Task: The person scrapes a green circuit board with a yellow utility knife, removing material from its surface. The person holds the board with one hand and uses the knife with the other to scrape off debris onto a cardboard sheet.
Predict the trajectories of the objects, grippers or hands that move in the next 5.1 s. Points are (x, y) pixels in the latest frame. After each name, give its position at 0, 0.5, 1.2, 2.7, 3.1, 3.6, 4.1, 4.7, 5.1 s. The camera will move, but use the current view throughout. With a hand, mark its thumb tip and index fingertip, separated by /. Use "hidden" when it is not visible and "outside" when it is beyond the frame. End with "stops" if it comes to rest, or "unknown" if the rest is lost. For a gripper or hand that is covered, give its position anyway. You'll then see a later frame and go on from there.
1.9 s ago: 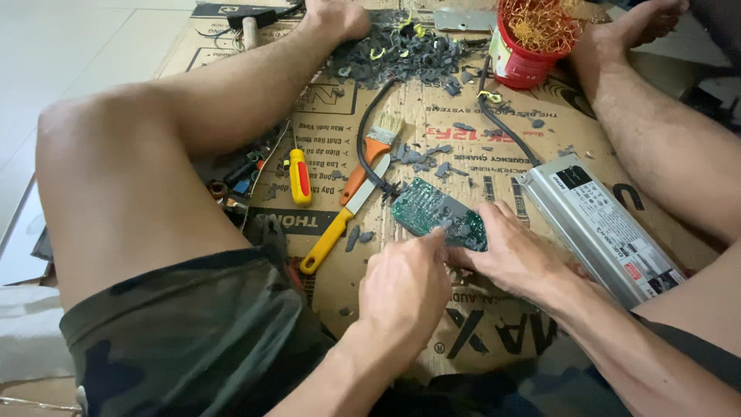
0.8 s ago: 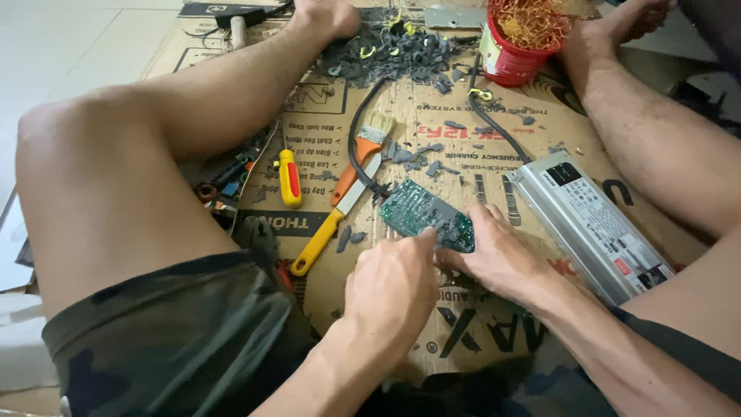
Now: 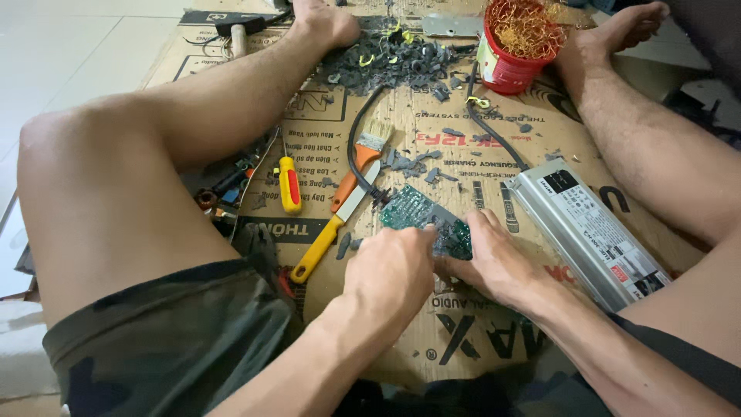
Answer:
left hand: (420, 252)/(434, 250) (421, 250)/(433, 241) (429, 240)/(441, 236) (406, 264)/(411, 269) (407, 272)/(422, 248) (398, 255)/(417, 261) (405, 244)/(421, 241) (407, 241)/(419, 236) (385, 245)/(412, 228)
right hand: (448, 259)/(461, 228) (442, 265)/(463, 228) (440, 272)/(466, 228) (416, 259)/(452, 208) (409, 264)/(457, 216) (436, 260)/(442, 199) (452, 255)/(437, 194) stops

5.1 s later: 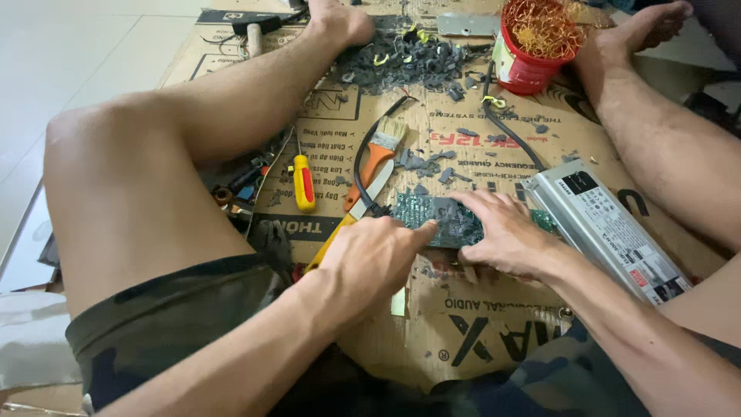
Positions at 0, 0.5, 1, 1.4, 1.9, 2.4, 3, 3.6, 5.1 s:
left hand: (400, 244)/(428, 228) (429, 246)/(442, 235) (428, 269)/(439, 242) (415, 267)/(424, 255) (408, 280)/(436, 259) (420, 271)/(440, 259) (435, 248)/(442, 260) (401, 265)/(414, 241) (378, 231)/(391, 215)
right hand: (466, 259)/(452, 194) (475, 252)/(450, 191) (459, 253)/(455, 194) (461, 250)/(452, 190) (461, 253)/(455, 191) (451, 255)/(458, 194) (462, 249)/(456, 191) (451, 252)/(457, 194) (405, 231)/(434, 186)

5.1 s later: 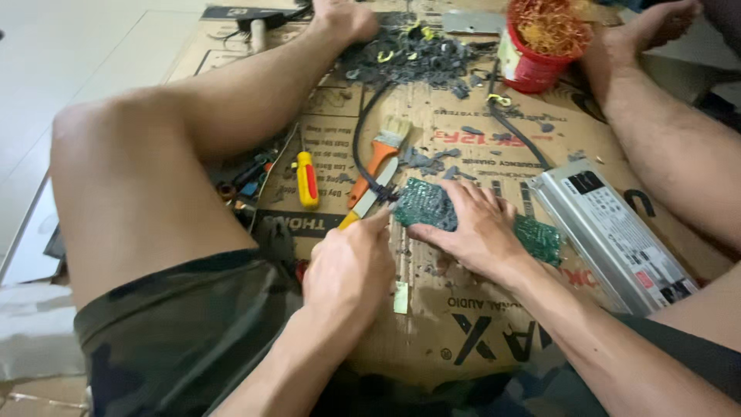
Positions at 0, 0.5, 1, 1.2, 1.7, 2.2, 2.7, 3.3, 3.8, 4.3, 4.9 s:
thin metal scraping tool: hidden hidden (396, 202) (382, 213) (394, 197) (400, 208) (397, 207) (396, 199) (369, 184) (400, 166) hidden
left hand: (379, 230)/(393, 214) (395, 231)/(400, 213) (394, 222)/(399, 207) (374, 227)/(378, 218) (391, 222)/(399, 201) (392, 216)/(395, 208) (388, 216)/(393, 207) (389, 212)/(393, 200) (367, 196)/(369, 196) (404, 197)/(401, 190) (399, 246)/(420, 230)

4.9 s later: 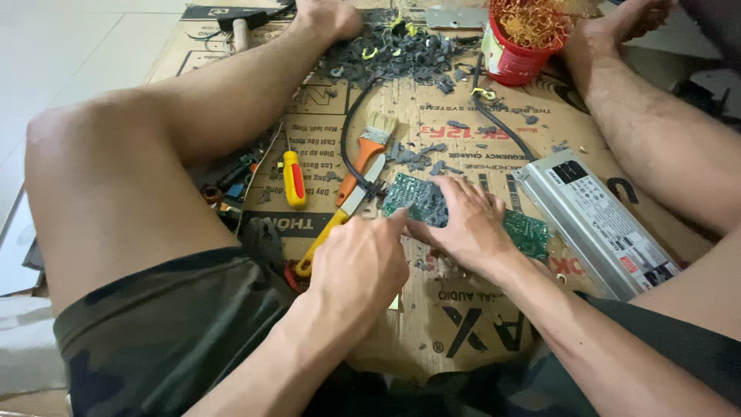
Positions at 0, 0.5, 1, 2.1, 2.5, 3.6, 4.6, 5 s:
left hand: (386, 239)/(408, 224) (389, 244)/(400, 215) (395, 229)/(404, 209) (408, 211)/(425, 214) (418, 220)/(417, 199) (408, 225)/(404, 202) (367, 243)/(380, 245) (366, 248)/(378, 258)
right hand: (396, 222)/(430, 176) (398, 219)/(432, 178) (398, 226)/(431, 181) (408, 222)/(436, 180) (406, 228)/(431, 183) (400, 221)/(430, 180) (415, 273)/(397, 198) (389, 278)/(400, 201)

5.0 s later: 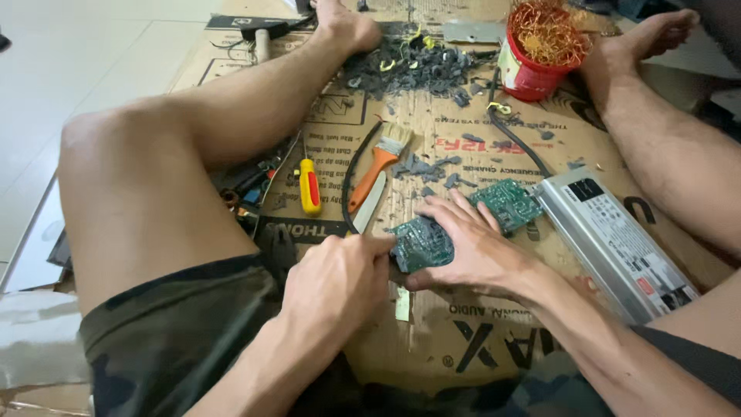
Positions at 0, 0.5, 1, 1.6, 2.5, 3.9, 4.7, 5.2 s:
left hand: (382, 260)/(392, 270) (383, 251)/(398, 255) (379, 259)/(397, 265) (381, 244)/(391, 253) (388, 253)/(396, 262) (388, 251)/(390, 258) (402, 250)/(407, 262) (399, 269)/(419, 257)
right hand: (403, 290)/(415, 213) (402, 271)/(416, 213) (398, 270)/(413, 213) (394, 272)/(419, 210) (393, 271)/(420, 209) (396, 270)/(418, 210) (403, 272)/(422, 209) (455, 212)/(467, 194)

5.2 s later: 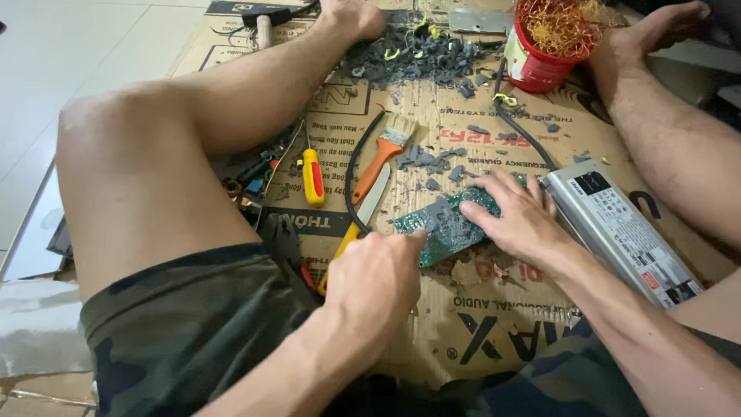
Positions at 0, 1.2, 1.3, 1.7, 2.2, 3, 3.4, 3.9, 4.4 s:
green circuit board with black cable: (463, 219) (463, 212) (463, 212) (464, 212) (471, 213) (492, 214) (484, 210) (477, 217) (477, 223)
yellow-handled utility knife: (355, 227) (355, 227) (355, 227) (355, 227) (355, 227) (355, 227) (361, 221) (331, 222) (354, 227)
left hand: (403, 260)/(423, 248) (404, 235)/(421, 236) (412, 237)/(426, 228) (402, 246)/(418, 249) (377, 205)/(387, 199) (343, 201)/(343, 205) (364, 201)/(357, 197) (357, 198)/(360, 199) (395, 195)/(391, 206)
right hand: (460, 203)/(471, 186) (458, 196)/(469, 187) (459, 194)/(473, 186) (465, 195)/(472, 184) (427, 216)/(442, 175) (440, 217)/(441, 205) (444, 229)/(473, 181) (436, 223)/(479, 192) (433, 219)/(484, 200)

